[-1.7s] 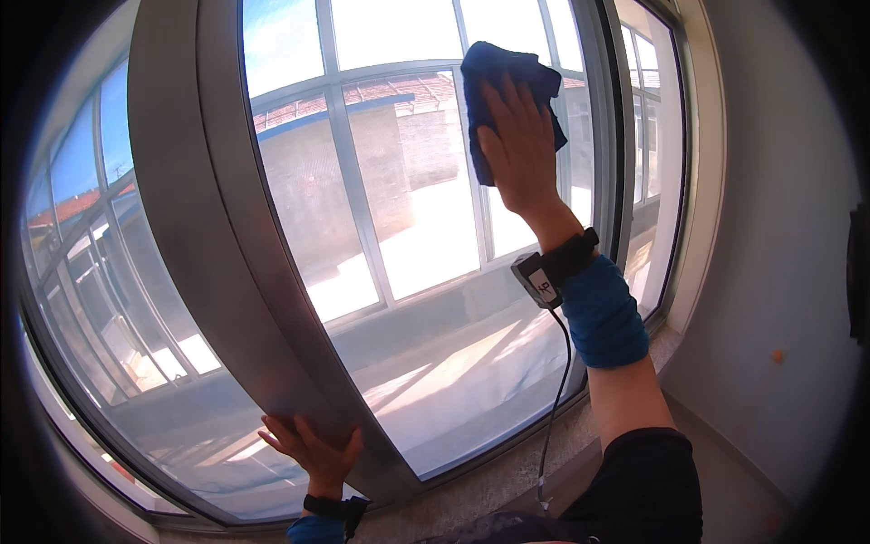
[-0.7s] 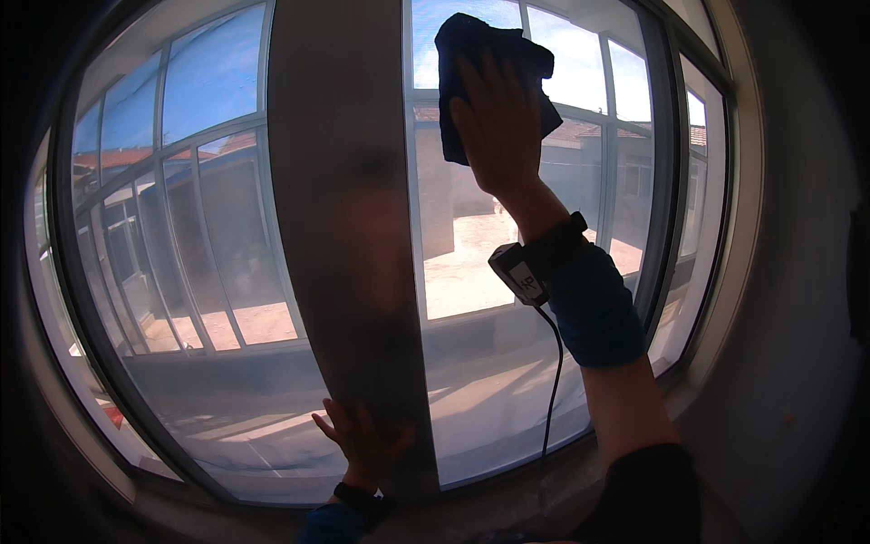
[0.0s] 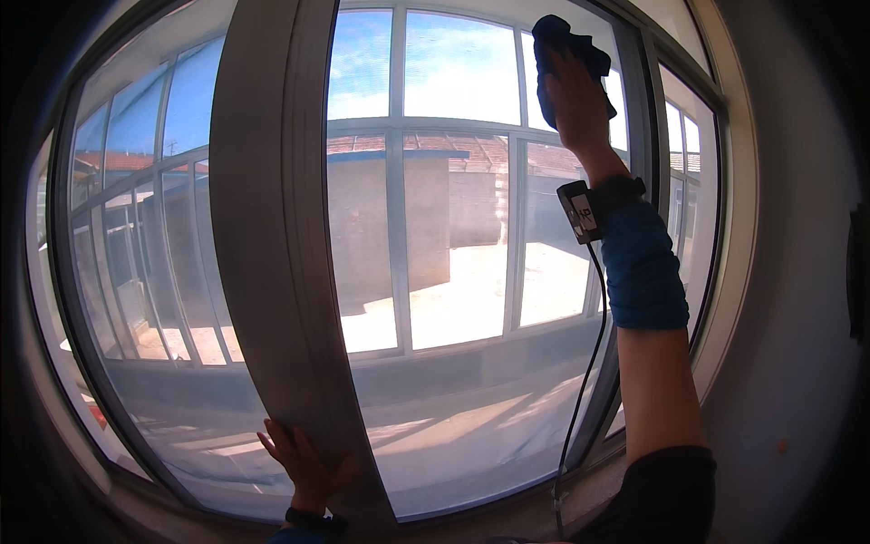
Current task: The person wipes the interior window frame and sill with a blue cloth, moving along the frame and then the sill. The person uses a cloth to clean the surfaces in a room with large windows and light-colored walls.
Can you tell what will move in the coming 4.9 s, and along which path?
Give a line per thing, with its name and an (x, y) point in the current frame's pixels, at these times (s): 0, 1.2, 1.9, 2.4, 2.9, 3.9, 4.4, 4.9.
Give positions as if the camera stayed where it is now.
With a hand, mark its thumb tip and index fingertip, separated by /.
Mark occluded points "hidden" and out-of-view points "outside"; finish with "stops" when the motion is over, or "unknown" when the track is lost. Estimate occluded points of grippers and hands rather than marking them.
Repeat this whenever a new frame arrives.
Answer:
blue cleaning cloth: (571, 68) (374, 106) (642, 131) (626, 333) (586, 446) (652, 129) (654, 141) (695, 155)
right hand: (549, 88)/(545, 72) (317, 126)/(336, 87) (617, 125)/(624, 106) (640, 258)/(646, 234) (584, 459)/(575, 454) (638, 137)/(643, 115) (636, 147)/(639, 127) (687, 156)/(690, 142)

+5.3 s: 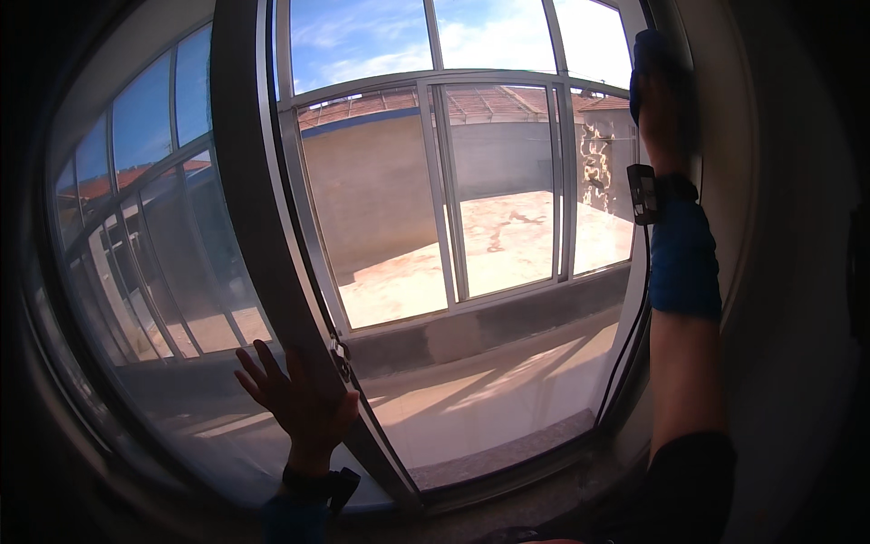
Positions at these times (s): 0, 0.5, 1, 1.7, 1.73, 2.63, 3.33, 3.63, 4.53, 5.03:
blue cleaning cloth: (658, 79) (394, 93) (499, 86) (597, 133) (573, 132) (628, 185) (500, 261) (407, 346) (579, 316) (442, 398)
right hand: (635, 78)/(640, 56) (360, 122)/(357, 78) (466, 116)/(470, 74) (568, 139)/(572, 112) (545, 141)/(555, 109) (606, 207)/(616, 172) (468, 297)/(472, 258) (393, 369)/(379, 349) (553, 341)/(571, 308) (431, 418)/(420, 405)

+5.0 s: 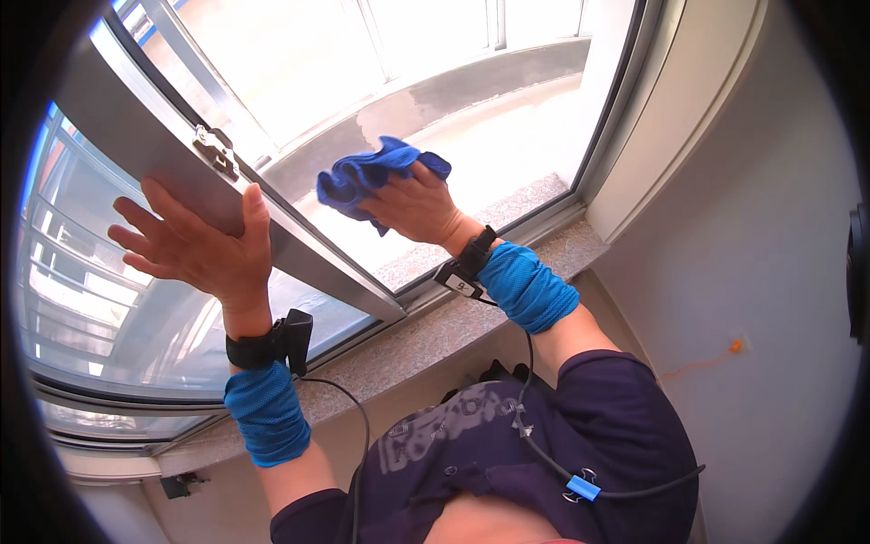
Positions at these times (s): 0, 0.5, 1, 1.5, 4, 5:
blue cleaning cloth: (381, 180) (609, 90) (428, 203) (496, 191) (426, 340) (345, 385)
left hand: (265, 188)/(153, 176) (253, 193)/(154, 183) (248, 191)/(154, 181) (248, 192)/(149, 178) (277, 325)/(216, 308) (386, 483)/(383, 479)
right hand: (374, 207)/(357, 196) (589, 101)/(607, 81) (412, 229)/(397, 216) (476, 210)/(471, 191) (448, 360)/(425, 343) (363, 402)/(337, 395)

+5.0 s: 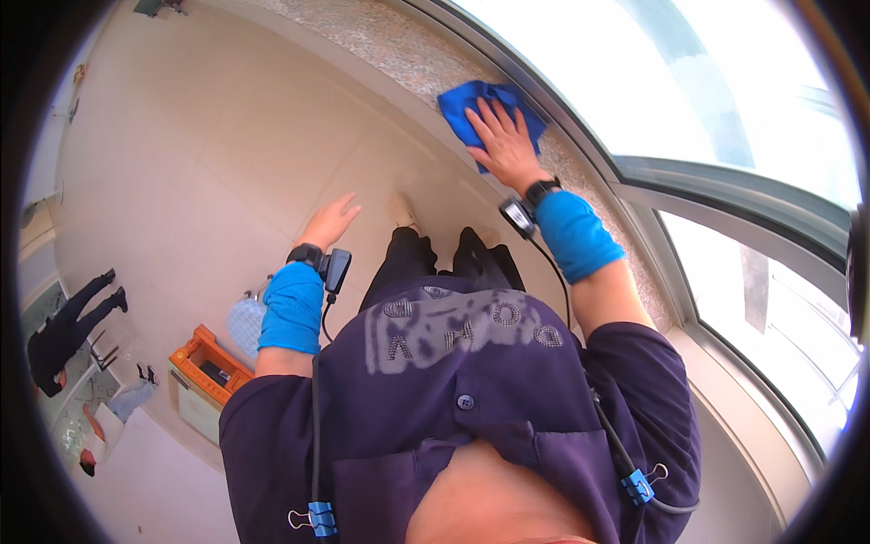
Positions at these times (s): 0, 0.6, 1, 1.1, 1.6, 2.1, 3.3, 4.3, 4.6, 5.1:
blue cleaning cloth: (489, 120) (546, 169) (465, 95) (439, 72) (340, 17) (427, 77) (319, 14) outside outside outside
left hand: (354, 210)/(349, 198) (273, 269)/(268, 266) (305, 262)/(303, 252) (308, 247)/(306, 238) (271, 226)/(269, 221) (249, 185)/(250, 184) (218, 139)/(221, 138) (196, 163)/(200, 164) (194, 151)/(198, 151) (182, 151)/(182, 146)
right hand: (473, 149)/(470, 111) (527, 196)/(528, 159) (454, 126)/(448, 90) (426, 104)/(420, 69) (331, 48)/(324, 18) (419, 111)/(406, 76) (315, 44)/(303, 19) outside (272, 15)/outside (251, 6)/outside

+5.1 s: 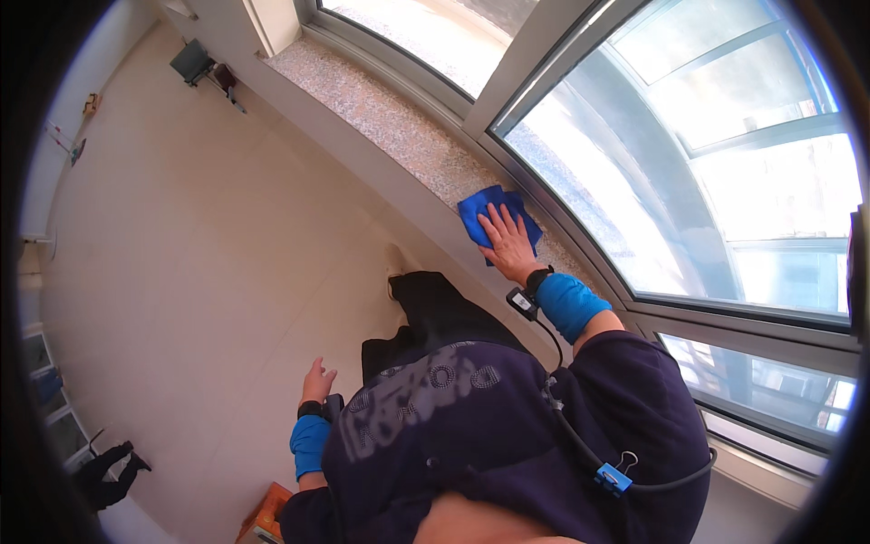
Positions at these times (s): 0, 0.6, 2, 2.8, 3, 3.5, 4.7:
blue cleaning cloth: (498, 222) (391, 127) (331, 81) (414, 152) (353, 100) (310, 67) outside
left hand: (336, 372)/(321, 358) (297, 347)/(292, 342) (243, 279)/(241, 277) (260, 260)/(259, 258) (251, 276)/(249, 275) (240, 273)/(240, 272) (218, 248)/(218, 249)
right hand: (483, 249)/(481, 217) (370, 154)/(373, 120) (319, 101)/(318, 79) (405, 184)/(393, 153) (342, 128)/(337, 99) (299, 91)/(295, 68) outside

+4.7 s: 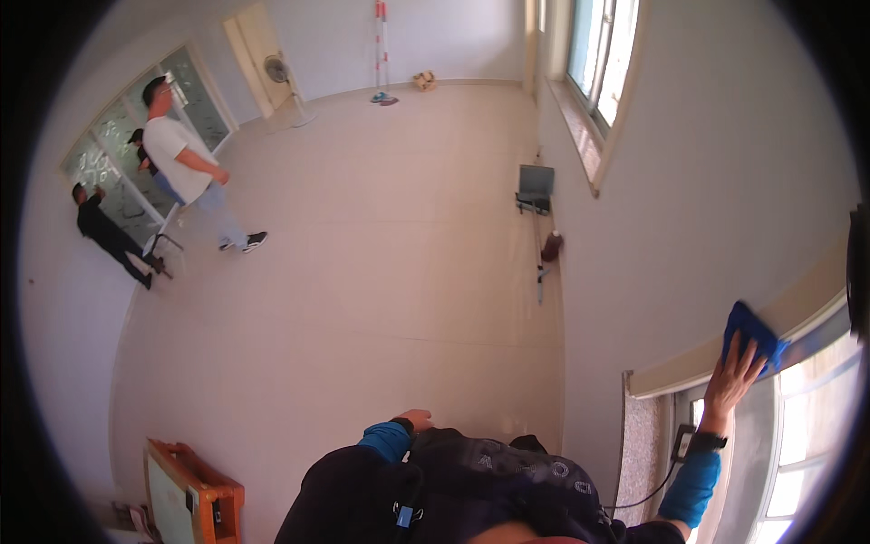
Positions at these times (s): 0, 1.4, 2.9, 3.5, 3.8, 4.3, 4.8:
blue cleaning cloth: (752, 340) hidden hidden (638, 96) (662, 31) (620, 166) (597, 161)
left hand: (432, 425)/(430, 418) (451, 312)/(450, 306) (428, 239)/(425, 240) (434, 234)/(433, 235) (421, 233)/(419, 235) (463, 190)/(462, 192) (505, 169)/(507, 171)

